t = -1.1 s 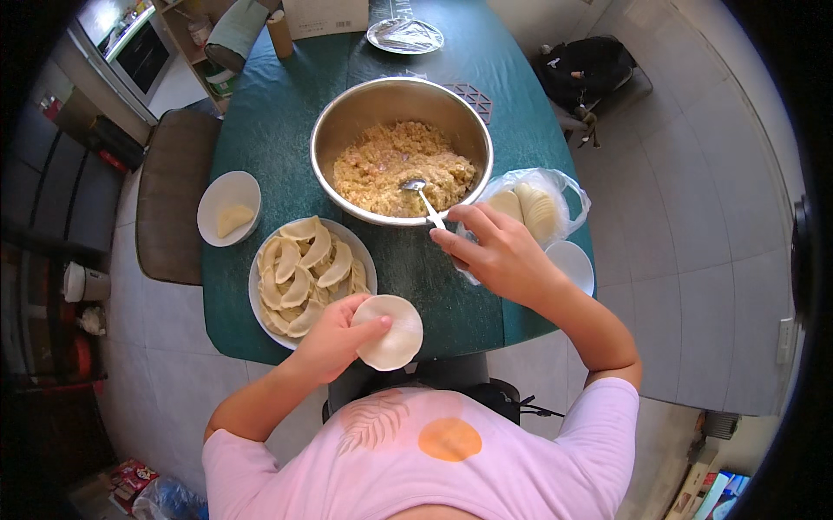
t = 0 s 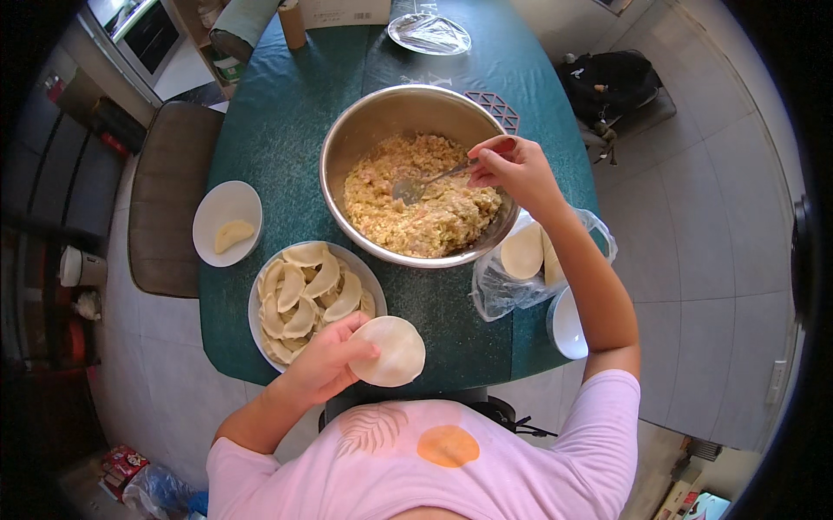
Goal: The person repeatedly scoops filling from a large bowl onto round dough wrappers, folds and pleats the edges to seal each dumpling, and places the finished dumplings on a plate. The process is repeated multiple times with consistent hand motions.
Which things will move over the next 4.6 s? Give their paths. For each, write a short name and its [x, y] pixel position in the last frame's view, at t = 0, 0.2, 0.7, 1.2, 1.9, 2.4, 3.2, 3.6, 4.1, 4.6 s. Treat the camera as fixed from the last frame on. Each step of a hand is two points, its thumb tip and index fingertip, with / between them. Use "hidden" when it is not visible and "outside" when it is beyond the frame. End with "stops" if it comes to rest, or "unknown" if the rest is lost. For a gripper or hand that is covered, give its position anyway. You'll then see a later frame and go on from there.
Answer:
metal spoon: [436, 178] [462, 156] [465, 187] [421, 218] [403, 232] [457, 188] [447, 232] [470, 257] [457, 263] [473, 240]
round dough wrapper: [388, 351] [383, 350] [388, 342] [386, 348] [380, 340] [365, 299] [406, 219] [403, 233] [408, 248] [396, 256]
left hand: [377, 347]/[384, 329] [375, 346]/[382, 327] [387, 337]/[394, 317] [380, 334]/[392, 321] [375, 330]/[389, 312] [348, 283]/[378, 264] [367, 197]/[401, 180] [365, 212]/[400, 197] [370, 225]/[405, 211] [360, 230]/[395, 217]
right hand: [478, 151]/[471, 155] [496, 161]/[491, 154] [498, 225]/[484, 211] [466, 253]/[457, 238] [449, 262]/[444, 246] [519, 183]/[506, 180] [525, 309]/[509, 295] [568, 301]/[556, 295] [543, 311]/[532, 305] [563, 281]/[551, 272]

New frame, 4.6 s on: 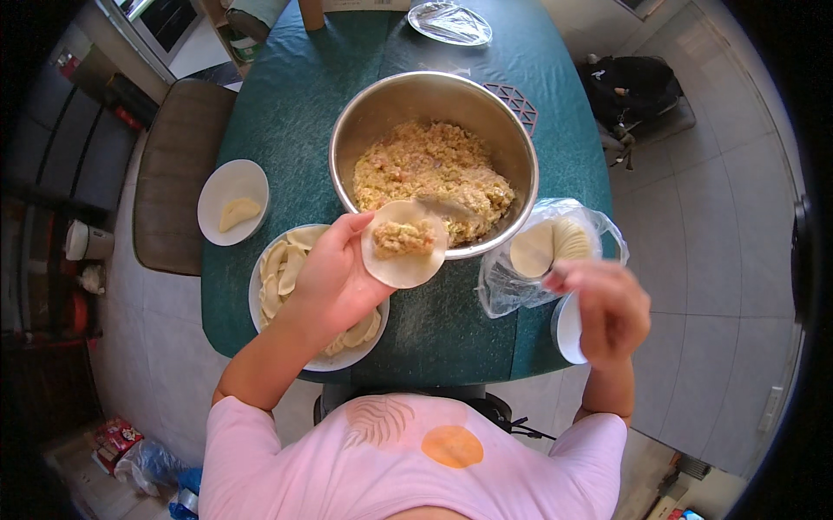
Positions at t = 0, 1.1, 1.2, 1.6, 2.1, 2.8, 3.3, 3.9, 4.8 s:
metal spoon: [484, 231] [450, 158] [453, 155] [490, 138] [473, 219] [501, 221] [474, 223] stops
round dough wrapper: [404, 243] [403, 265] [398, 260] [389, 231] [409, 228] [408, 234] [439, 290] [537, 370] [558, 368]
left hand: [367, 214]/[405, 203] [369, 231]/[413, 232] [370, 239]/[409, 228] [369, 259]/[398, 203] [382, 262]/[418, 200] [380, 269]/[419, 207] [409, 329]/[464, 259] [510, 399]/[560, 348] [538, 400]/[571, 345]
right hand: [575, 283]/[563, 272] [485, 141]/[478, 145] [497, 137]/[488, 141] [569, 137]/[552, 134] [580, 266]/[563, 248] [575, 300]/[577, 280] [535, 274]/[527, 250] [582, 332]/[568, 319] [610, 376]/[603, 365]

